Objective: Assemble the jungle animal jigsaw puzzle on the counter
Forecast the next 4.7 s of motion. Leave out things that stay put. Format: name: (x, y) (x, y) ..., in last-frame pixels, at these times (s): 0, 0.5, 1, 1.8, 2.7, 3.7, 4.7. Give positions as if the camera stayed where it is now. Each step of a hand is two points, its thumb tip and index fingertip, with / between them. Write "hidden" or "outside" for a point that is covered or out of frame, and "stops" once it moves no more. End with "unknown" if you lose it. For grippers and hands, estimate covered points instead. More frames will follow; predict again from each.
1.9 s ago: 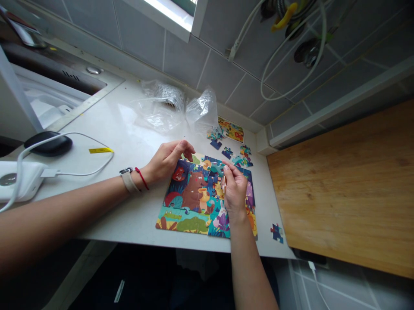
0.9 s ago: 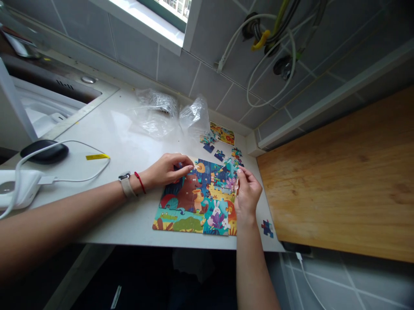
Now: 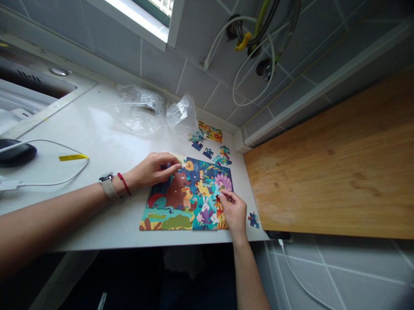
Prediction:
right hand: (221, 194)/(220, 191) (217, 195)/(218, 192) (215, 196)/(216, 191) (214, 195)/(214, 191) (214, 195)/(214, 191) (210, 192)/(208, 185) (213, 189)/(221, 198)

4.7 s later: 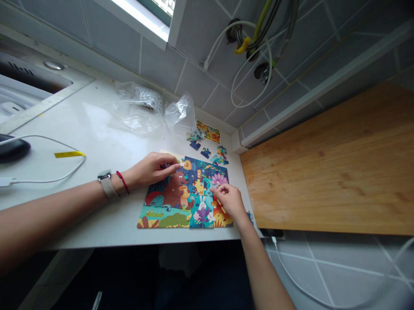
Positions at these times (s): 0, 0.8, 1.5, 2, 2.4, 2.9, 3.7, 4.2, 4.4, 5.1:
pink and teal jigsaw piece: hidden hidden hidden hidden (223, 222) (234, 198) (226, 181) (227, 187) stops
left hand: (180, 166)/(174, 173) (180, 166)/(174, 172) (180, 166)/(173, 173) (180, 166)/(174, 171) (172, 150)/(169, 156) (175, 152)/(171, 155) (175, 151)/(171, 149) (176, 152)/(170, 151) (176, 145)/(168, 151) (198, 145)/(198, 139)
right hand: (211, 188)/(218, 196) (205, 190)/(220, 194) (210, 232)/(205, 197) (209, 232)/(205, 198) (223, 225)/(221, 221) (243, 196)/(241, 192) (232, 190)/(228, 185) (226, 209)/(221, 209) (221, 212)/(217, 213) (223, 209)/(218, 211)

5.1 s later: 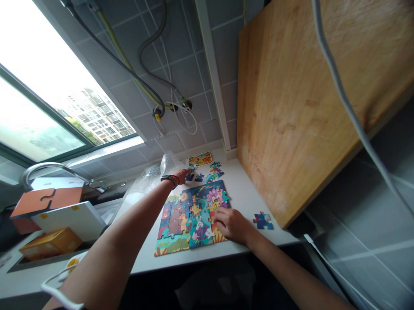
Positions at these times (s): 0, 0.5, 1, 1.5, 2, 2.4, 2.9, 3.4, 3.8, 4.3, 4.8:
green and yellow jigsaw piece: (187, 173) (186, 173) (185, 173) (207, 198) (216, 221) (217, 205) (218, 207) (222, 213) (222, 211) stops
orange and teal jigsaw piece: hidden hidden hidden hidden (211, 169) (211, 169) (211, 169) (211, 169) (215, 167) (203, 169) (202, 170)
left hand: (192, 177)/(191, 172) (185, 176)/(184, 171) (184, 177)/(182, 173) (198, 196)/(203, 196) (208, 215)/(215, 216) (202, 203)/(207, 197) (194, 198)/(198, 198) (205, 185)/(208, 181) (215, 170)/(218, 164) (201, 170)/(203, 165) (182, 179)/(190, 170)
right hand: (220, 222)/(214, 225) (220, 221)/(213, 224) (224, 209)/(216, 212) (219, 202)/(216, 199) (212, 216)/(210, 212) (216, 203)/(220, 204) (221, 199)/(225, 209) (221, 200)/(231, 213) (218, 205)/(229, 217) stops

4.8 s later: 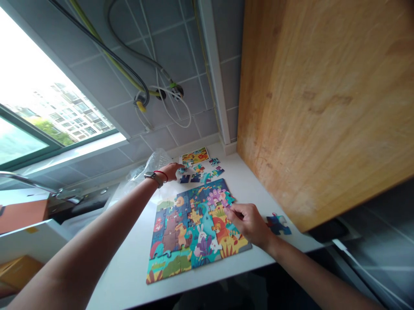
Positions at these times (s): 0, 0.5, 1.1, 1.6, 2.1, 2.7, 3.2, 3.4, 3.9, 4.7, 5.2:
jigsaw piece with white patch: (183, 170) (183, 168) (185, 165) (185, 165) (182, 164) (175, 191) (160, 204) (171, 205) (207, 225) (220, 241) (215, 245)
dark blue and teal jigsaw piece: hidden hidden hidden hidden (181, 165) (177, 194) (165, 207) (171, 212) (179, 206) stops
left hand: (176, 180)/(185, 169) (182, 174)/(182, 167) (182, 173)/(188, 159) (182, 172)/(186, 162) (186, 163)/(183, 160) (176, 196)/(176, 194) (162, 210)/(169, 208) (170, 216)/(174, 213) (176, 209)/(181, 200) (178, 211)/(185, 203) (179, 211)/(185, 203)
right hand: (225, 211)/(240, 223) (224, 212)/(240, 223) (224, 213)/(239, 225) (223, 213)/(238, 226) (223, 214)/(238, 225) (223, 210)/(237, 224) (188, 206)/(195, 202) (177, 211)/(185, 195) (207, 220)/(211, 212) (217, 234)/(221, 234) (218, 249)/(218, 244)

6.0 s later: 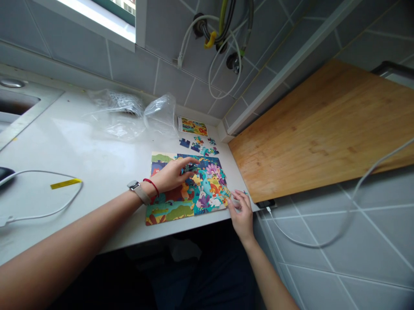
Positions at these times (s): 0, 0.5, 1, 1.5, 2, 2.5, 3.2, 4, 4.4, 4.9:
right hand: (229, 201)/(230, 193) (231, 195)/(236, 194) (229, 199)/(235, 204) (226, 199)/(236, 207) (226, 199)/(235, 210) (231, 201)/(230, 212) (219, 176)/(221, 169) (218, 185)/(213, 173) (218, 184)/(210, 179) (218, 186)/(207, 178)

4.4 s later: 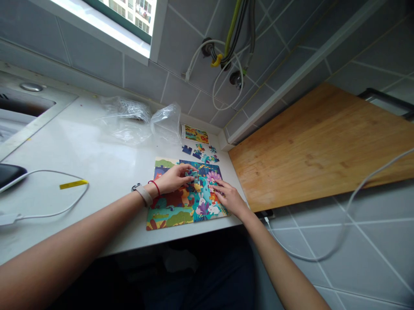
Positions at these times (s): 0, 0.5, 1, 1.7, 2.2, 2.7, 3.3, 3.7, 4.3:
right hand: (217, 192)/(210, 186) (217, 194)/(207, 185) (216, 192)/(213, 175) (213, 190)/(216, 184) (222, 181)/(226, 183) (217, 184)/(218, 182) (213, 184)/(212, 182) (214, 188)/(210, 182) (212, 199)/(209, 187)

